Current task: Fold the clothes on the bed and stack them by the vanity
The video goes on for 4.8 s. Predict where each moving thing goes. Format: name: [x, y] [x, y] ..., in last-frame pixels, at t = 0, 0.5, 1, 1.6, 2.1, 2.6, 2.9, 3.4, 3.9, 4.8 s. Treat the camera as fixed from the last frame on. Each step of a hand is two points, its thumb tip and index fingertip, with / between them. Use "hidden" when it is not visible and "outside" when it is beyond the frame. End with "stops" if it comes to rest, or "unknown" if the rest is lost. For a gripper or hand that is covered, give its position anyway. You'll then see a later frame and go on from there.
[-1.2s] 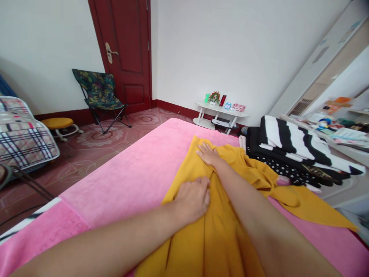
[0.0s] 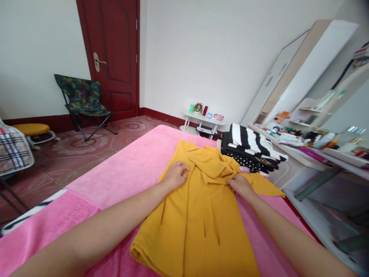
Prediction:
mustard yellow garment: [199, 204] [200, 202] [199, 201] [199, 201] [201, 202] [203, 198] [199, 198] [194, 190] [194, 187] [192, 185]
left hand: [186, 174]/[190, 171] [186, 174]/[189, 172] [186, 173]/[189, 171] [201, 163]/[192, 145] [197, 118]/[193, 117] [169, 269]/[181, 251] [195, 175]/[188, 176] [189, 163]/[187, 166] [181, 162]/[185, 157] [178, 161]/[183, 155]
right hand: [228, 178]/[231, 183] [236, 159]/[237, 161] [234, 155]/[237, 156] [221, 129]/[222, 124] [227, 126]/[229, 126] [205, 215]/[209, 224] [206, 171]/[205, 171] [199, 150]/[199, 148] [196, 146]/[196, 145] [195, 148]/[192, 146]

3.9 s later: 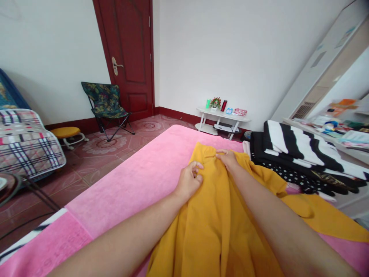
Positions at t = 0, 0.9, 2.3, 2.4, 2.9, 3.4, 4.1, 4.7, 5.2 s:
mustard yellow garment: [216, 212] [213, 207] [226, 255] [226, 256] [239, 269] [233, 264] [235, 273] [242, 248] [232, 238]
left hand: [199, 178]/[203, 170] [194, 175]/[200, 166] [196, 237]/[195, 227] [186, 237]/[191, 229] outside [200, 252]/[193, 222] outside [229, 192]/[230, 178] [228, 202]/[225, 186]
right hand: [217, 153]/[216, 151] [215, 154]/[211, 151] outside outside outside [228, 263]/[224, 239] outside [184, 272]/[187, 219] [309, 212]/[311, 198]

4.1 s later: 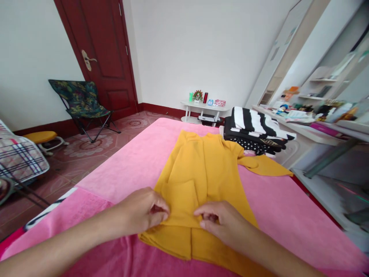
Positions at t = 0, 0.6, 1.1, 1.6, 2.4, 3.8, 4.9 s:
mustard yellow garment: [202, 189] [209, 182] [209, 188] [207, 189] [201, 193] [191, 182] [191, 176]
left hand: [166, 216]/[166, 224] [202, 155]/[204, 147] [204, 164]/[203, 156] [202, 164]/[204, 159] [195, 159]/[194, 149] [167, 133]/[170, 133] [184, 134]/[182, 137]
right hand: [203, 221]/[196, 220] [174, 197]/[174, 175] [255, 162]/[257, 154] [284, 153]/[285, 159] [249, 217]/[245, 205] [209, 188]/[206, 193] [204, 132]/[205, 130]

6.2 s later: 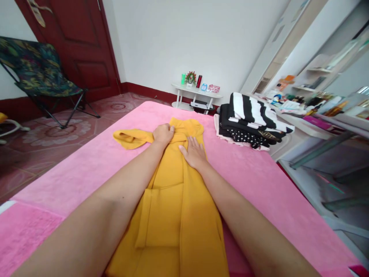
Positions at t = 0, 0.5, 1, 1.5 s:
left hand: [174, 127]/[170, 130] [149, 137]/[142, 133] [136, 129]/[136, 127] [138, 141]/[131, 145]
right hand: [181, 145]/[188, 136] [182, 146]/[189, 138] [184, 144]/[190, 137] [188, 141]/[191, 138]

